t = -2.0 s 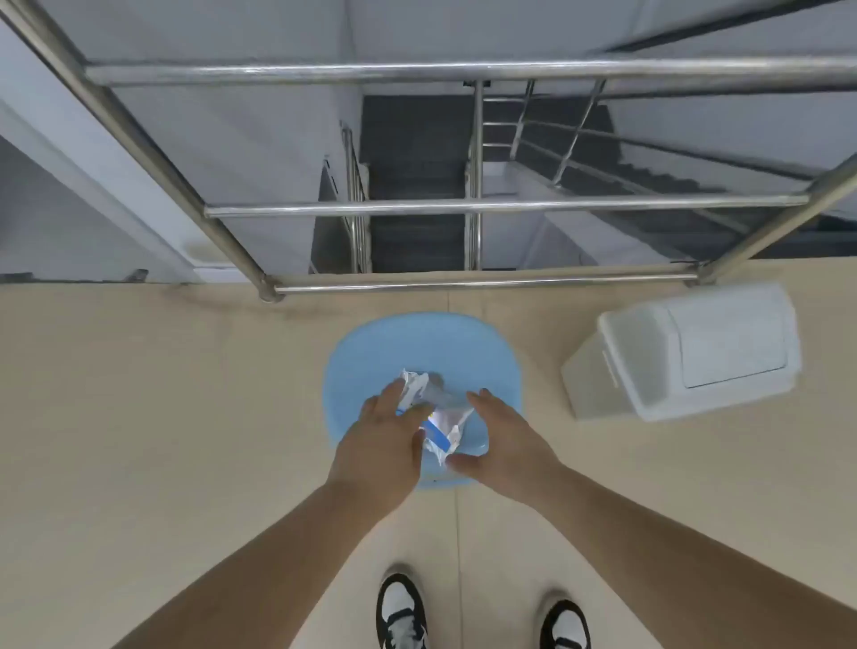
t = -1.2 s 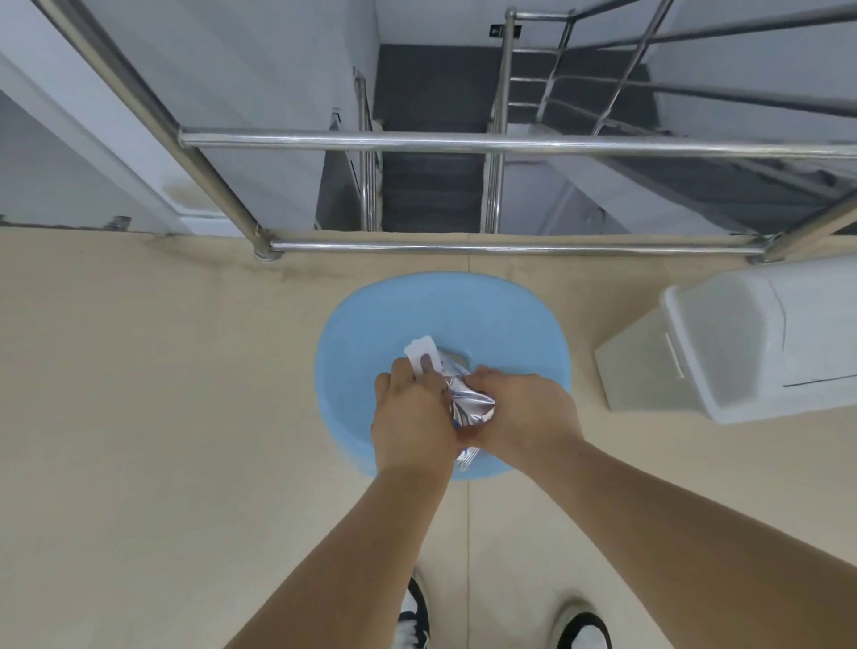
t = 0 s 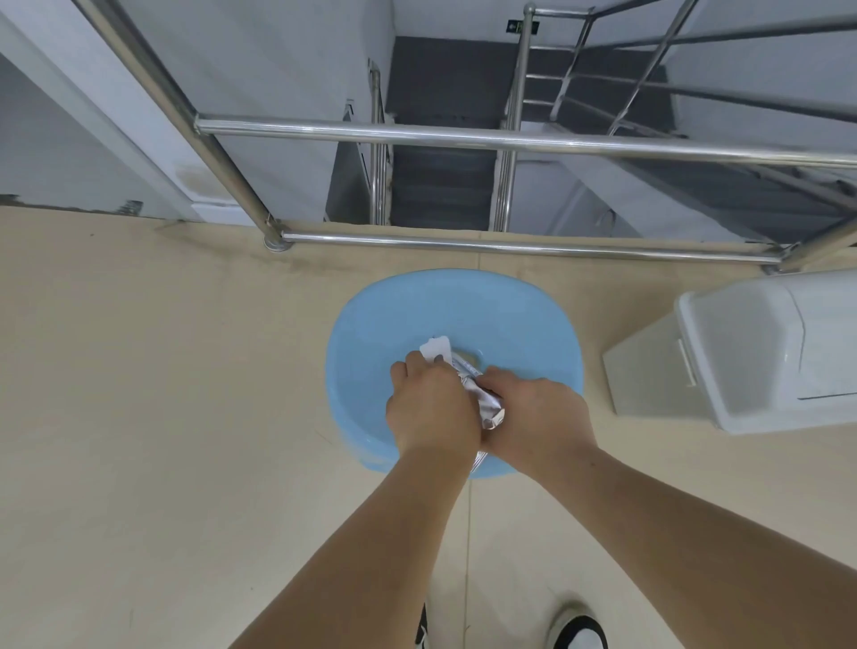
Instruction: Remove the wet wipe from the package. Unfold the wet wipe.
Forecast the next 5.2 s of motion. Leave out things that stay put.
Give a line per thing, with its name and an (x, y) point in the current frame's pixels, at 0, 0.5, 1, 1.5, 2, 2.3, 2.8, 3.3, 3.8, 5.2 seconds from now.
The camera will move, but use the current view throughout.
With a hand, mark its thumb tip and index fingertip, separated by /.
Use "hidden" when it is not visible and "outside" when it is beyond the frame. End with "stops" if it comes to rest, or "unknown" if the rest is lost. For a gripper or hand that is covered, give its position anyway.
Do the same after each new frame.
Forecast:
silver and blue wet wipe package: (474, 395) (471, 399) (476, 400) (463, 402) (472, 410) (461, 405) (467, 416) (492, 439) (492, 439) hidden
white wet wipe: hidden hidden hidden hidden hidden (440, 395) (455, 377) (512, 349) hidden hidden
left hand: (449, 386)/(444, 371) (442, 384)/(439, 388) (444, 382)/(445, 384) (424, 380)/(427, 379) (448, 401)/(454, 403) (422, 402)/(428, 378) (431, 384)/(428, 402) (489, 277)/(481, 322) unknown
right hand: (466, 414)/(485, 394) (454, 434)/(486, 398) (458, 429)/(485, 396) (453, 433)/(481, 395) (455, 433)/(485, 399) (455, 436)/(484, 399) (454, 438)/(478, 397) (543, 434)/(511, 364) unknown

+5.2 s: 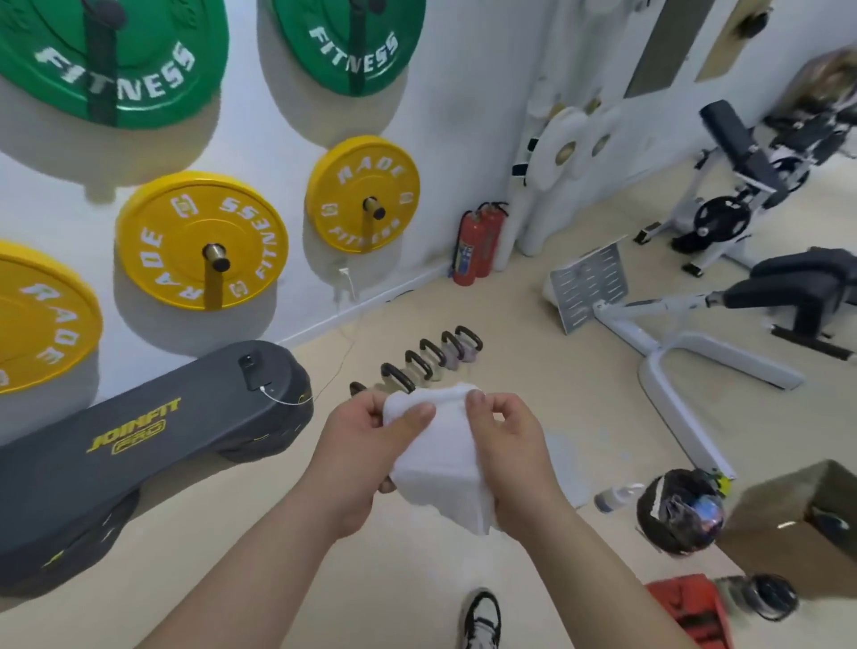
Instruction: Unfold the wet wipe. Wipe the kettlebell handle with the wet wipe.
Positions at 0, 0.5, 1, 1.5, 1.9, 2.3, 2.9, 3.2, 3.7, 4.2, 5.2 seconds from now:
white wet wipe: (442, 455) (480, 285) (432, 196) (456, 186) (468, 255) (458, 301) (455, 301) (464, 297) (479, 299) (478, 331) (476, 336)
left hand: (424, 404)/(407, 418) (467, 255)/(475, 260) (434, 166)/(422, 186) (448, 158)/(439, 170) (453, 237)/(452, 252) (444, 287)/(447, 289) (442, 286)/(444, 284) (456, 278)/(460, 280) (458, 298)/(460, 298) (472, 333)/(472, 330) (476, 346)/(462, 337)
right hand: (471, 391)/(465, 410) (484, 237)/(475, 273) (437, 190)/(440, 208) (467, 189)/(455, 190) (468, 243)/(466, 258) (460, 288)/(453, 300) (464, 284)/(462, 303) (466, 279)/(450, 299) (483, 279)/(483, 283) (479, 319)/(477, 324) (477, 331)/(472, 336)

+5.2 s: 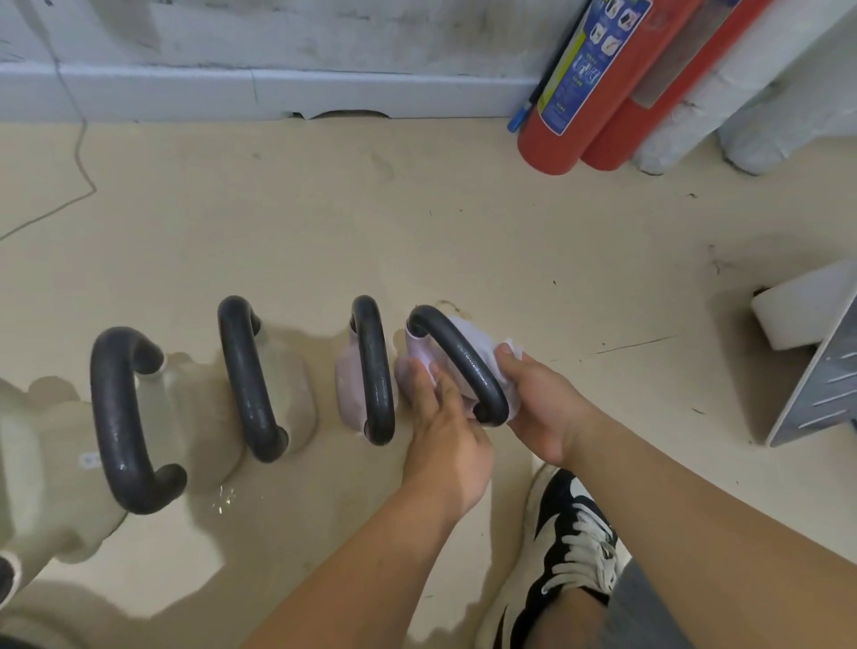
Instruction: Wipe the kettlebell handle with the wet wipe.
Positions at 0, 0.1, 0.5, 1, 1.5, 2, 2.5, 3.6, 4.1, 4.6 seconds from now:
white wet wipe: (487, 359) (489, 358) (424, 347) (415, 322) (404, 309) (457, 354) (395, 301) (455, 347) (409, 305) (421, 312)
small pink kettlebell with black handle: (449, 368) (449, 369) (420, 388) (417, 359) (443, 381) (429, 359) (447, 375) (430, 354) (447, 382) (445, 380)
right hand: (500, 345)/(476, 348) (506, 341)/(487, 344) (449, 376)/(435, 337) (415, 351)/(422, 317) (411, 348)/(420, 325) (461, 397)/(466, 372) (410, 321)/(410, 330) (457, 402)/(457, 352) (416, 321)/(416, 328) (413, 352)/(424, 340)

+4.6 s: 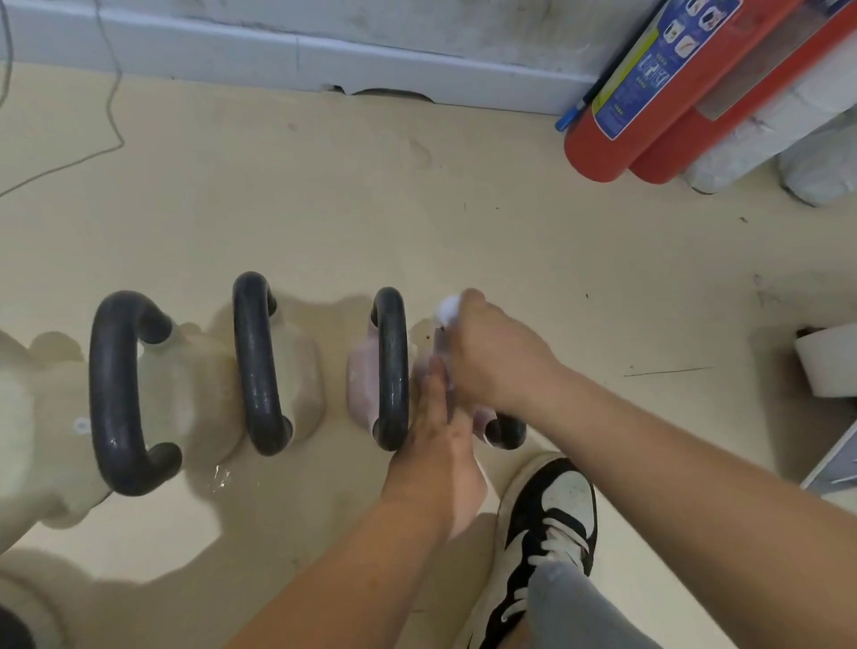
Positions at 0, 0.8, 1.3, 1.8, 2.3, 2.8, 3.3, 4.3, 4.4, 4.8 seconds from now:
white wet wipe: (449, 312) (466, 303) (476, 298) (496, 342) (469, 296) (509, 374) (451, 318) (459, 316) (471, 327) (524, 377)
small pink kettlebell with black handle: (466, 388) (476, 384) (482, 382) (469, 361) (483, 382) (471, 353) (447, 368) (452, 365) (471, 393) (478, 362)

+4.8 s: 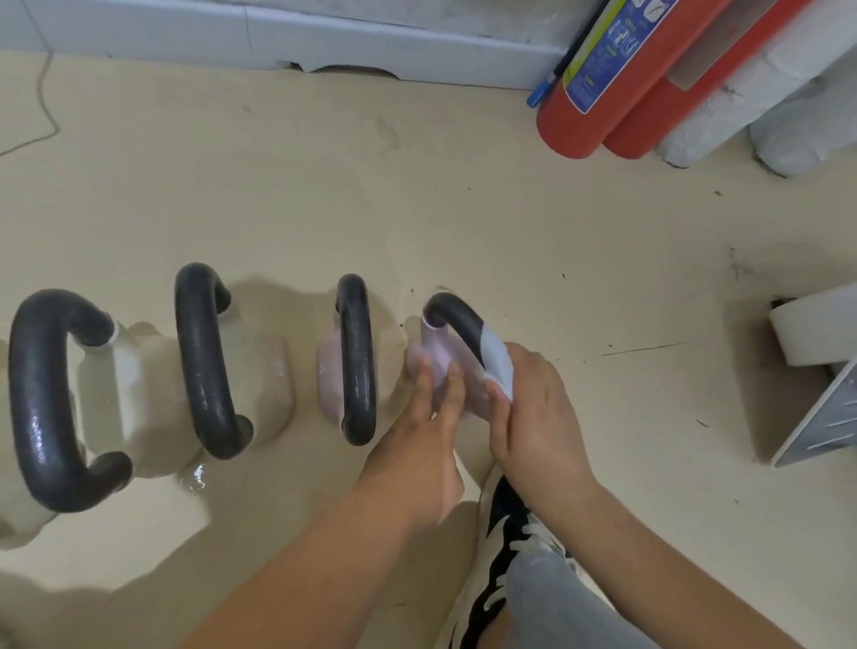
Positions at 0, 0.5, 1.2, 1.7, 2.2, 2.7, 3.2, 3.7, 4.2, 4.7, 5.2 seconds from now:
white wet wipe: (495, 361) (572, 381) (464, 264) (403, 309) (404, 313) (434, 313) (498, 384) (432, 305) (444, 322) (453, 287) (496, 348)
small pink kettlebell with black handle: (450, 348) (463, 363) (467, 363) (467, 370) (472, 376) (467, 382) (460, 348) (451, 377) (476, 384) (439, 343) (500, 376)
left hand: (437, 452)/(452, 355) (461, 451)/(457, 425) (451, 398)/(436, 339) (443, 400)/(425, 350) (443, 394)/(410, 355) (447, 391)/(387, 352) (456, 424)/(427, 340) (451, 429)/(433, 350) (438, 389)/(396, 337) (508, 326)/(497, 293) (460, 298)/(479, 294)
right hand: (491, 374)/(488, 356) (582, 384)/(547, 400) (505, 213)/(457, 248) (417, 313)/(413, 306) (432, 314)/(429, 328) (454, 313)/(452, 294) (512, 421)/(507, 399) (445, 326)/(456, 301) (443, 306)/(441, 305) (475, 277)/(458, 328) (485, 247)/(445, 299)

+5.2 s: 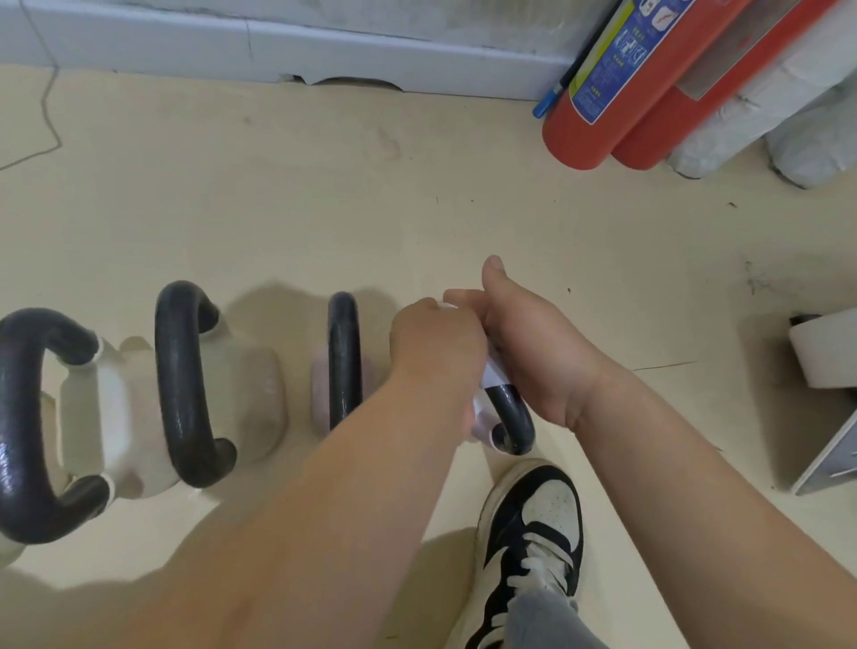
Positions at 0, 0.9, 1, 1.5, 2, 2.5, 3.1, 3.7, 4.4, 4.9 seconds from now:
white wet wipe: (491, 371) (522, 425) (512, 407) (517, 447) (509, 463) (494, 421) (472, 476) (449, 445) (495, 501) (586, 451)
small pink kettlebell with black handle: (495, 401) (474, 379) (469, 375) (472, 379) (471, 381) (482, 388) stops
left hand: (455, 317)/(474, 313) (519, 438)/(512, 400) (526, 407)/(515, 388) (505, 453)/(498, 431) (499, 501)/(503, 475) (481, 428)/(488, 401) (469, 489)/(471, 512) (445, 456)/(444, 452) (493, 533)/(498, 564) (493, 481)/(510, 463)
right hand: (481, 264)/(440, 317) (582, 412)/(519, 409) (575, 405)/(515, 395) (568, 455)/(518, 425) (551, 465)/(503, 444) (569, 454)/(540, 464) (559, 458)/(536, 457) (553, 454)/(531, 457) (536, 472)/(513, 452) (605, 438)/(593, 457)

